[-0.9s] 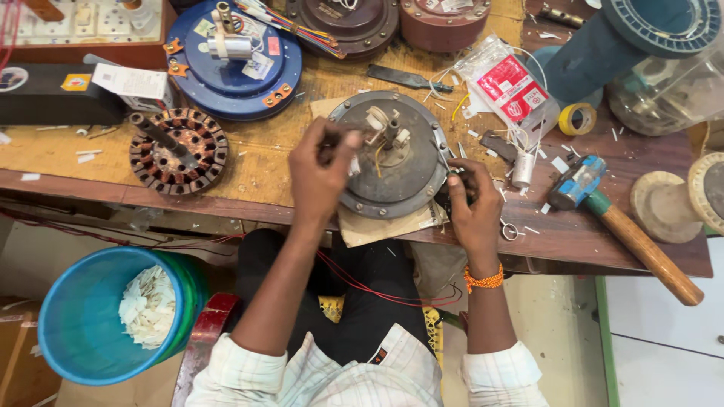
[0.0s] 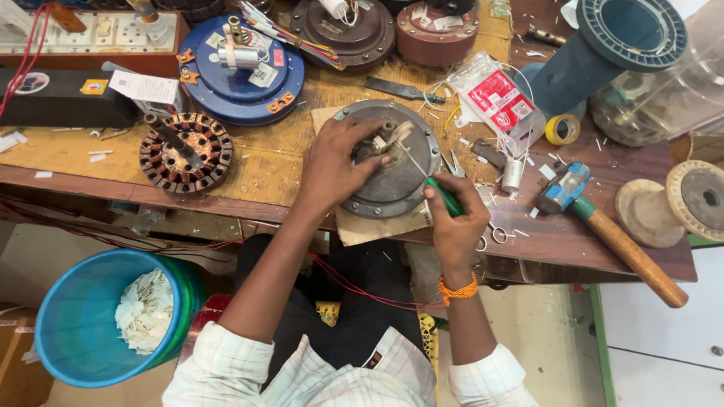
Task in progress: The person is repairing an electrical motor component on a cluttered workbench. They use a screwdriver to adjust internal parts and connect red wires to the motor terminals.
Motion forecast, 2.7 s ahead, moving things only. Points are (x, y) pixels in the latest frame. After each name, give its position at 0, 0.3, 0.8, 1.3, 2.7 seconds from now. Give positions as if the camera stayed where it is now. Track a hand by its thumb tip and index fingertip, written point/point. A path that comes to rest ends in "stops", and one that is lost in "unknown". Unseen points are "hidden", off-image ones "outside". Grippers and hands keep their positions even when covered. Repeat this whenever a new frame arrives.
green-handled screwdriver: (434, 185) (431, 180) (430, 179) (429, 173) (431, 163)
right hand: (432, 188)/(441, 178) (425, 186)/(435, 173) (428, 182)/(436, 173) (432, 172)/(439, 166) (429, 169)/(433, 154)

